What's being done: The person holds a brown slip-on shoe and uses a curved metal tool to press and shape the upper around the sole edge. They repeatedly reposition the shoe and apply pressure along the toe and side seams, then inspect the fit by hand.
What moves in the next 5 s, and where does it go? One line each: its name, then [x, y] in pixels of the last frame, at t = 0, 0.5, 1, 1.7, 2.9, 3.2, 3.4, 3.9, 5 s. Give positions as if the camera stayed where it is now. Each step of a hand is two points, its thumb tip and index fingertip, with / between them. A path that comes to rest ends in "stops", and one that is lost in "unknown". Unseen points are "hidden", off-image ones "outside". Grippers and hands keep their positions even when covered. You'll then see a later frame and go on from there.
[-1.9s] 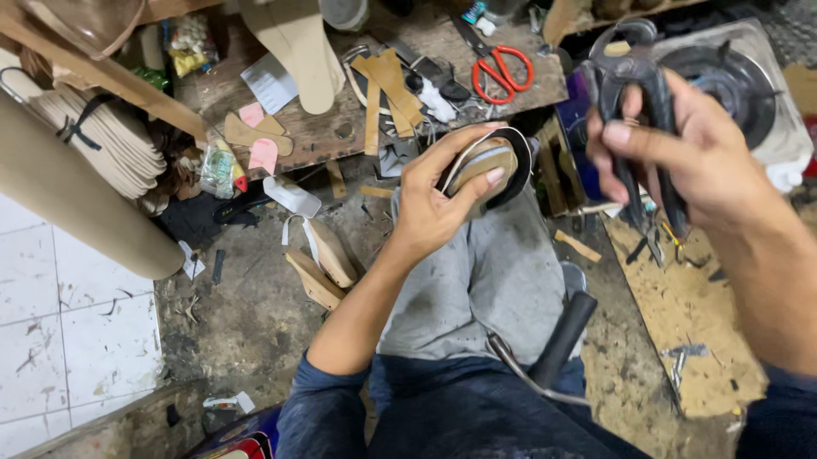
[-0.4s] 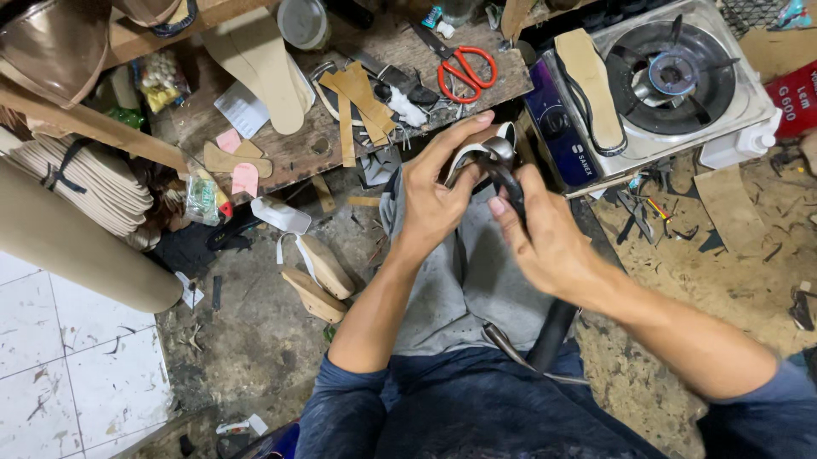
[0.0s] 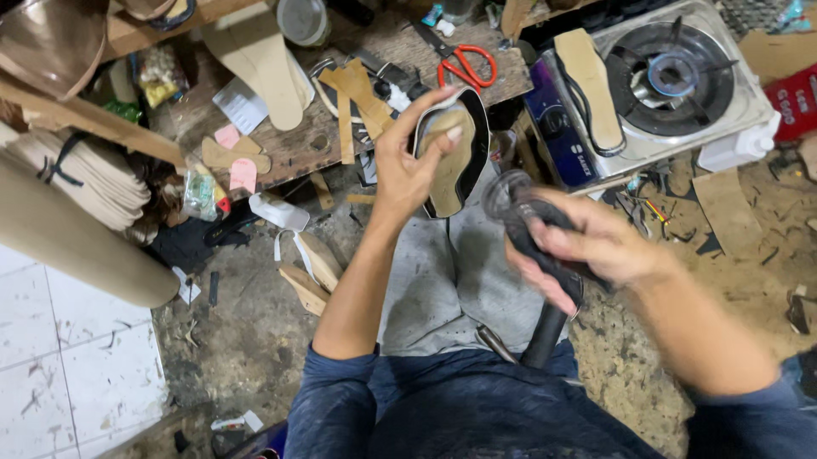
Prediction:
brown slip-on shoe on a wooden last: [452, 150] [592, 145] [663, 13] outside outside outside outside outside outside
black metal lasting pincers: [536, 232] outside [772, 7] outside outside outside outside outside outside
left hand: [456, 130]/[450, 88] [586, 120]/[586, 81] [651, 34]/outside outside outside outside outside outside outside
right hand: [545, 244]/[528, 247] outside [734, 64]/[713, 52] outside outside outside outside outside outside

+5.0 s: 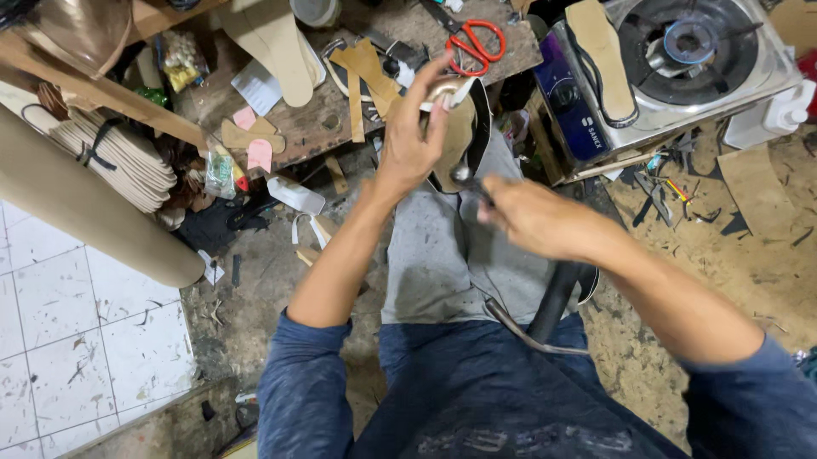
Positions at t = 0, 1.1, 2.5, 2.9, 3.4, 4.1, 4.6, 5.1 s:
brown slip-on shoe on a wooden last: [457, 130] [464, 189] [517, 215] [556, 237] [644, 231] [718, 148] [731, 112] [816, 82]
black metal lasting pincers: [477, 187] [466, 101] [576, 130] [592, 341] outside stops
left hand: [444, 101]/[445, 52] [470, 155]/[458, 111] [523, 177]/[516, 134] [564, 209]/[547, 158] [651, 193]/[614, 107] [704, 151]/[674, 124] [701, 86]/[687, 74] [794, 70]/[763, 49]
right hand: [480, 215]/[488, 203] [479, 142]/[488, 128] [553, 158]/[568, 153] [589, 351]/[574, 332] [731, 262]/[663, 247] outside outside outside

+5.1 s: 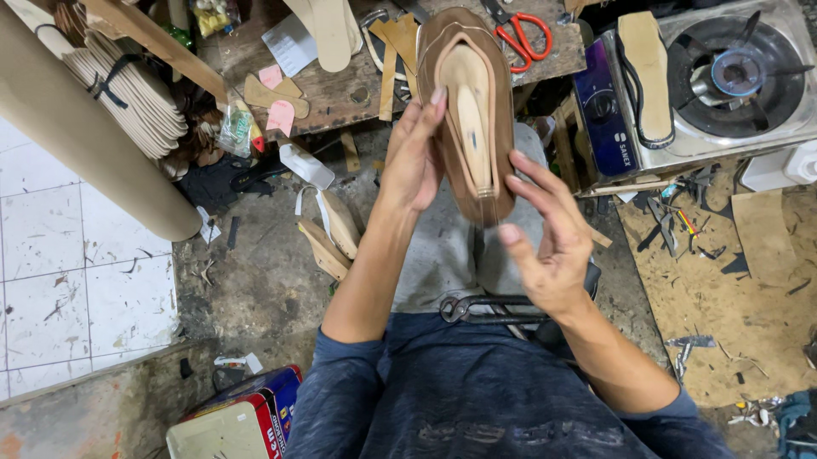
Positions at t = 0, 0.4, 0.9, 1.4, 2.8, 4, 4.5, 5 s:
brown slip-on shoe on a wooden last: [468, 115] [529, 254] [554, 292] [580, 314] [595, 166] [578, 184] [591, 166] [584, 175]
black metal lasting pincers: [488, 310] hidden hidden hidden [560, 339] [669, 222] [643, 189] [650, 197]
left hand: [437, 102]/[445, 85] [518, 272]/[507, 215] [520, 257]/[519, 251] [537, 270]/[535, 279] [636, 189]/[642, 146] [603, 203]/[628, 167] [603, 176]/[628, 139] [637, 162]/[627, 145]
right hand: [502, 226]/[511, 178] [577, 219]/[561, 201] [602, 250]/[600, 244] [634, 267]/[638, 267] [559, 356]/[557, 323] [653, 240]/[655, 236] [628, 209]/[643, 202] [639, 211]/[653, 203]

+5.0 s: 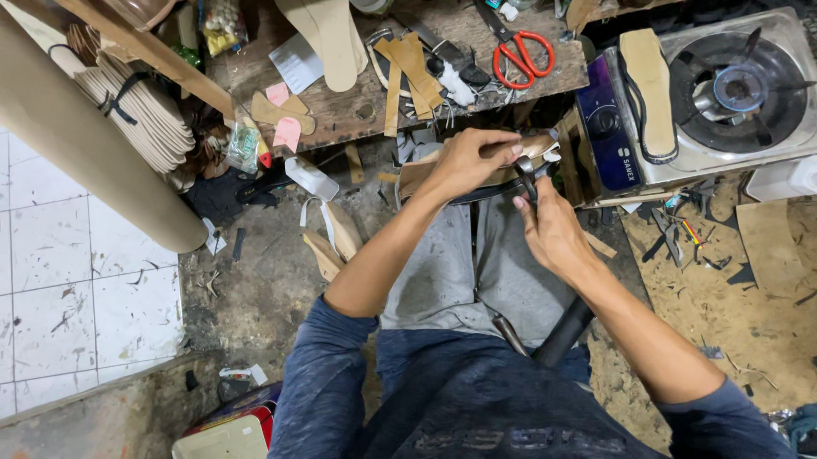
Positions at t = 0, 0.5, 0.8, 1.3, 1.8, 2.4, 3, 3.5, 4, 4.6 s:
brown slip-on shoe on a wooden last: [477, 166] [484, 167] [488, 170] [494, 169] [523, 112] [517, 170] [546, 163] [533, 143] [526, 149] [533, 152]
black metal lasting pincers: [529, 185] [539, 188] [538, 171] [546, 171] [611, 213] [546, 243] [552, 232] [523, 188] [506, 183] [517, 197]
left hand: [518, 153]/[516, 137] [519, 171]/[532, 129] [522, 171]/[537, 135] [529, 173]/[541, 135] [527, 128]/[491, 75] [473, 187]/[470, 163] [492, 207]/[495, 177] [478, 173]/[476, 147] [464, 173]/[467, 148] [486, 166]/[483, 145]
right hand: [521, 198]/[535, 191] [525, 193]/[536, 194] [532, 183]/[543, 158] [538, 180]/[544, 156] [617, 199]/[595, 194] [527, 234]/[527, 242] [530, 249]/[519, 241] [507, 204]/[517, 200] [495, 209]/[509, 201] [523, 221]/[527, 211]

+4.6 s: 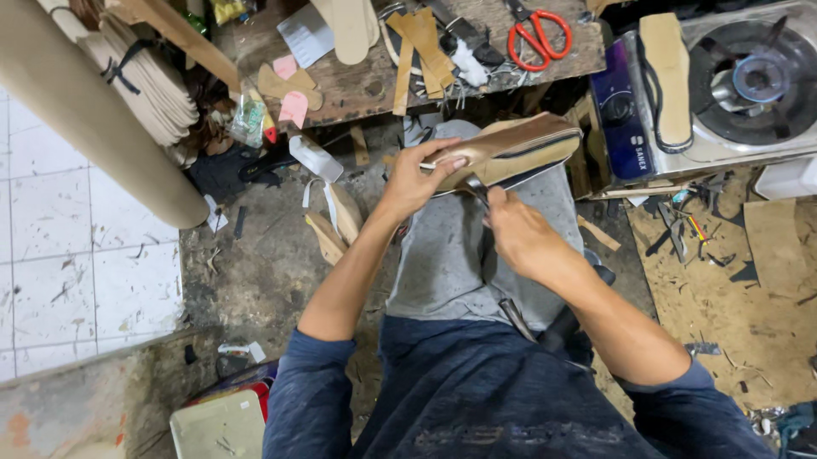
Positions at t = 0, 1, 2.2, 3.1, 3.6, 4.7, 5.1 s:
brown slip-on shoe on a wooden last: [506, 152] [519, 150] [521, 199] [550, 169] [544, 166] [522, 223] [572, 185]
black metal lasting pincers: [481, 196] [477, 184] [485, 303] stops
left hand: [458, 163]/[457, 142] [469, 185]/[471, 140] [450, 196]/[421, 164] [525, 215]/[526, 156] [518, 205]/[521, 161] [519, 192]/[524, 140] [525, 168]/[521, 121]
right hand: [493, 219]/[497, 210] [482, 202]/[492, 200] [579, 204]/[577, 183] [514, 277]/[578, 238] [515, 271]/[571, 228] [593, 251]/[536, 227] [644, 228]/[597, 202]

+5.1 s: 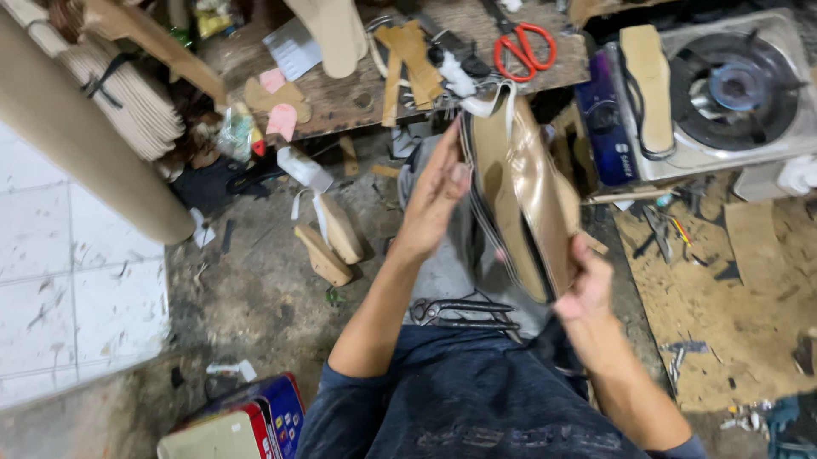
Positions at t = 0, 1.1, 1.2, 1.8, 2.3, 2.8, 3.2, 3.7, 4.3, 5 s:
brown slip-on shoe on a wooden last: [517, 191] outside outside [812, 63] [592, 132] [551, 113] [519, 89] [507, 93] [510, 82] [499, 85]
black metal lasting pincers: [460, 314] [460, 314] [460, 314] [460, 314] [460, 314] [460, 314] [443, 294] [534, 184] [532, 149] [536, 166]
left hand: [467, 176]/[464, 131] [476, 177]/[478, 153] [477, 176]/[479, 152] [478, 167]/[478, 142] [592, 74]/[586, 51] [552, 85]/[543, 72] [549, 101]/[561, 45] [534, 100]/[543, 66] [516, 90]/[540, 48] [546, 69]/[542, 52]
right hand: [586, 232]/[547, 207] outside outside outside [640, 168]/[608, 150] [576, 171]/[548, 164] [469, 270]/[469, 248] [550, 162]/[545, 149] [546, 109]/[558, 109] [548, 136]/[562, 134]

